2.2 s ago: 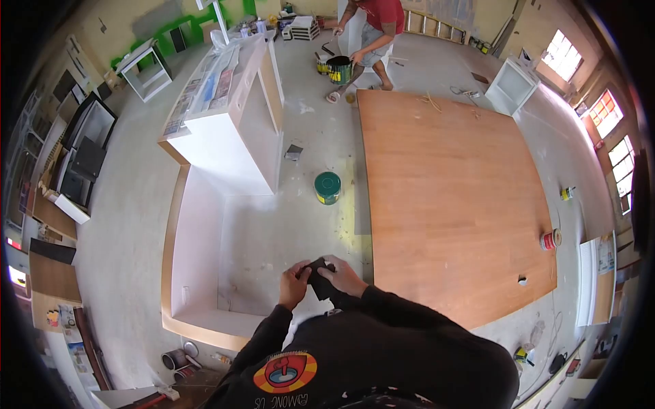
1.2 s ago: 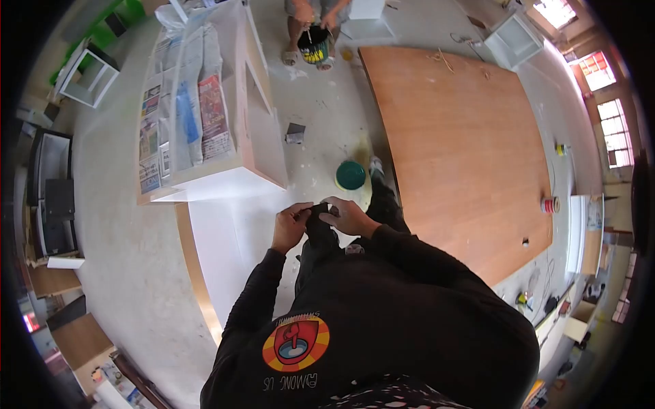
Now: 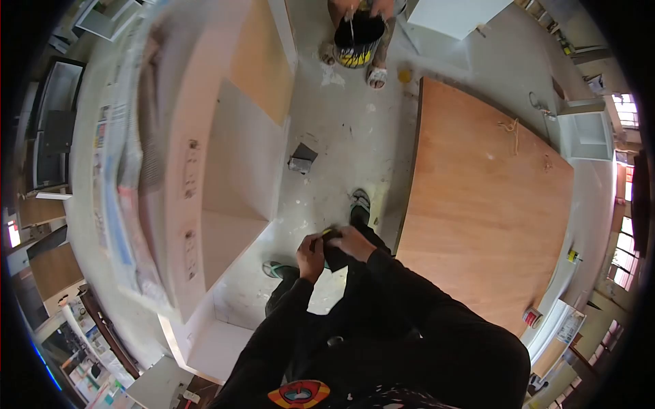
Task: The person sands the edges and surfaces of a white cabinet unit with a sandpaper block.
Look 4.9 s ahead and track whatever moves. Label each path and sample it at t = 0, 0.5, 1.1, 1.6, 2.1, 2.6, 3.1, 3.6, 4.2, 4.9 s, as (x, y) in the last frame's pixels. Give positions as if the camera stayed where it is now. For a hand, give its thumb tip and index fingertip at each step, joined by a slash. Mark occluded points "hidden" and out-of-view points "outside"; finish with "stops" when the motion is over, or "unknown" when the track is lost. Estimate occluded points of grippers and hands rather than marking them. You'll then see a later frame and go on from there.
dark folded sandpaper: (333, 248) (327, 210) (320, 208) (320, 234) (305, 216) (279, 247) (276, 247) stops
green paint can with teal lid: (337, 252) (336, 252) (329, 261) (331, 258) hidden hidden hidden (326, 264) stops
left hand: (317, 238)/(318, 234) (340, 251)/(339, 234) (333, 263)/(335, 253) (328, 272)/(330, 267) (291, 225)/(302, 213) (271, 254)/(268, 251) (268, 252)/(265, 247) (272, 252)/(271, 247) (271, 249)/(269, 240) (271, 249)/(269, 241)
right hand: (329, 241)/(326, 237) (327, 207)/(327, 203) (328, 210)/(326, 206) (328, 235)/(325, 229) (304, 213)/(307, 208) (285, 239)/(281, 233) (280, 238)/(281, 233) (276, 244)/(273, 241) stops

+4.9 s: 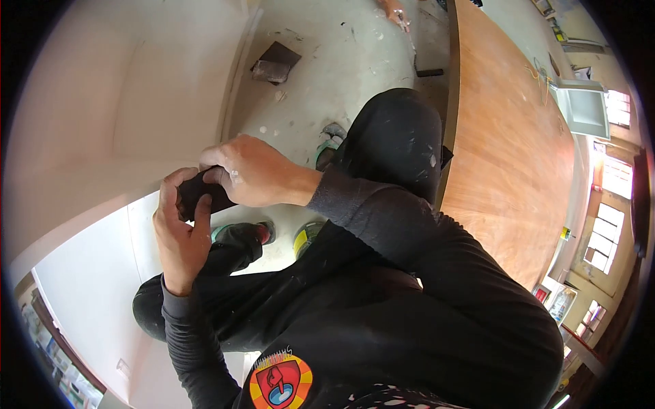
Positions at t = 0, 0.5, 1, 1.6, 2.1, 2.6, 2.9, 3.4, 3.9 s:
dark folded sandpaper: (205, 194) (243, 213) (264, 194) (264, 189) (264, 187) (229, 203) (239, 212) (242, 217) (235, 227)
left hand: (201, 197)/(194, 172) (238, 215)/(240, 195) (246, 200)/(248, 180) (245, 194)/(247, 175) (253, 198)/(249, 172) (245, 206)/(233, 171) (227, 201)/(234, 189) (228, 208)/(227, 205) (211, 221)/(212, 219)
right hand: (215, 177)/(208, 173) (265, 242)/(250, 182) (267, 206)/(263, 165) (261, 200)/(255, 166) (259, 200)/(259, 181) (257, 231)/(240, 199) (257, 222)/(251, 214) (245, 215)/(244, 205) (248, 211)/(246, 207)

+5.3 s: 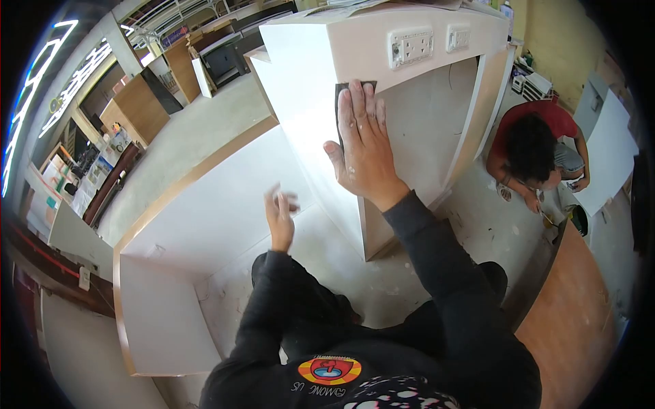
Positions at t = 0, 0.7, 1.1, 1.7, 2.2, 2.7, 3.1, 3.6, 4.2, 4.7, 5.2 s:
dark folded sandpaper: (354, 107) (351, 104) (351, 98) (367, 88) (396, 82) (412, 77) (407, 69) (418, 63) (428, 66) (428, 74) (443, 68)
left hand: (282, 192)/(280, 185) (276, 200)/(282, 196) (278, 198)/(284, 194) (286, 198)/(290, 196) (292, 198)/(294, 197) (304, 198)/(303, 197) (310, 197)/(308, 194) (305, 196)/(307, 194) (313, 193)/(314, 192) (322, 203)/(311, 194) (325, 208)/(310, 194)
right hand: (330, 136)/(342, 88) (318, 126)/(339, 73) (317, 117)/(345, 67) (370, 115)/(366, 79) (394, 114)/(390, 78) (401, 87)/(435, 57) (380, 68)/(426, 65) (391, 57)/(430, 59) (415, 48)/(438, 56) (412, 92)/(433, 54) (432, 81)/(444, 59)

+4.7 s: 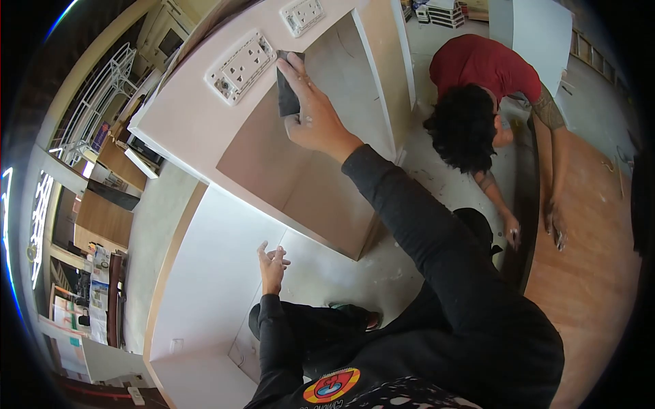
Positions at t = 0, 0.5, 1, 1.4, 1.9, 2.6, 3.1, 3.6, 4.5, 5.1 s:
dark folded sandpaper: (290, 84) (303, 65) (276, 27) (276, 20) (289, 37) (282, 25) (251, 9) (244, 8) (332, 184) (196, 37)
left hand: (279, 247)/(267, 242) (284, 251)/(266, 242) (288, 252)/(268, 240) (290, 250)/(268, 238) (293, 250)/(271, 237) (295, 250)/(272, 236) (295, 251)/(273, 237) (297, 252)/(275, 238) (299, 207)/(327, 180) (193, 60)/(210, 28)
right hand: (285, 113)/(283, 59) (300, 88)/(297, 56) (296, 67)/(263, 26) (300, 72)/(266, 29) (306, 75)/(272, 36) (288, 73)/(273, 19) (251, 53)/(252, 8) (255, 40)/(247, 7) (334, 151)/(301, 153) (348, 196)/(345, 187)

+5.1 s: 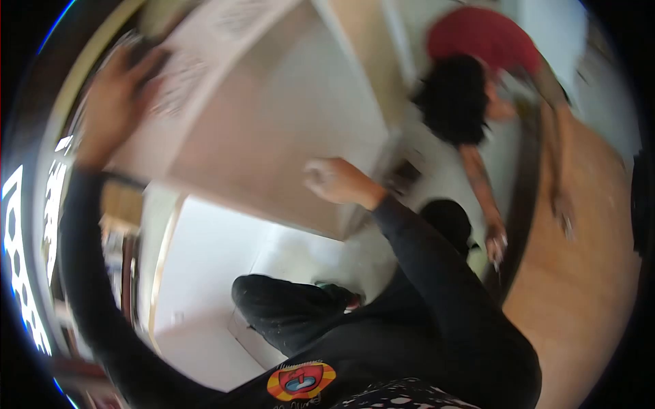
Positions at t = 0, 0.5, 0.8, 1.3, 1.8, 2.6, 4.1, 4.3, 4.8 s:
dark folded sandpaper: (146, 58) (146, 55) (146, 54) (146, 50) (175, 20) hidden (193, 7) outside (189, 7)
left hand: (148, 78)/(156, 47) (175, 103)/(172, 54) (182, 121)/(174, 49) (165, 104)/(169, 45) (189, 63)/(197, 15) (202, 29)/(214, 10) (198, 39)/(217, 1) (183, 32)/outside (205, 48)/(215, 3)
right hand: (313, 179)/(313, 169) (479, 209)/(500, 218) (470, 181)/(482, 176) (316, 232)/(313, 223) (331, 245)/(328, 232) (336, 233)/(334, 232) stops

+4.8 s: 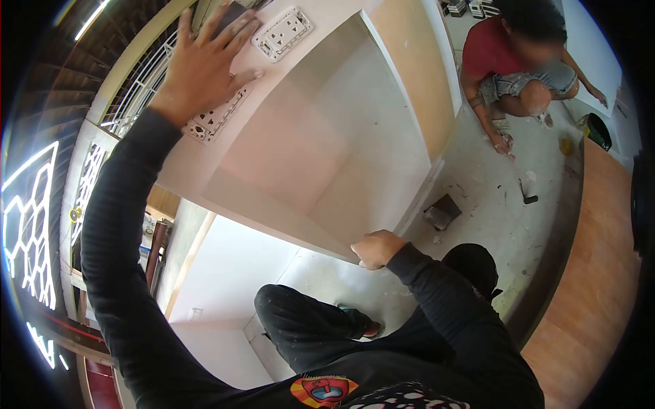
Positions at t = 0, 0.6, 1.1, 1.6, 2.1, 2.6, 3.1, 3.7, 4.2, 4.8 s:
dark folded sandpaper: (233, 20) hidden hidden hidden (192, 66) (158, 147) (213, 181) (183, 167) (204, 179) (296, 230)
left hand: (250, 63)/(260, 18) (309, 30)/outside (313, 22)/outside (289, 41)/outside (232, 114)/(226, 60) (216, 190)/(187, 140) (255, 227)/(230, 179) (228, 207)/(196, 160) (229, 213)/(220, 178) (307, 273)/(293, 235)
right hand: (366, 260)/(369, 256) (368, 260)/(367, 247) (369, 255)/(368, 241) (364, 259)/(366, 248) (375, 256)/(377, 244) (377, 260)/(371, 240) (366, 271)/(363, 254) (371, 271)/(369, 254) (370, 275)/(368, 257) (306, 250)/(296, 218)

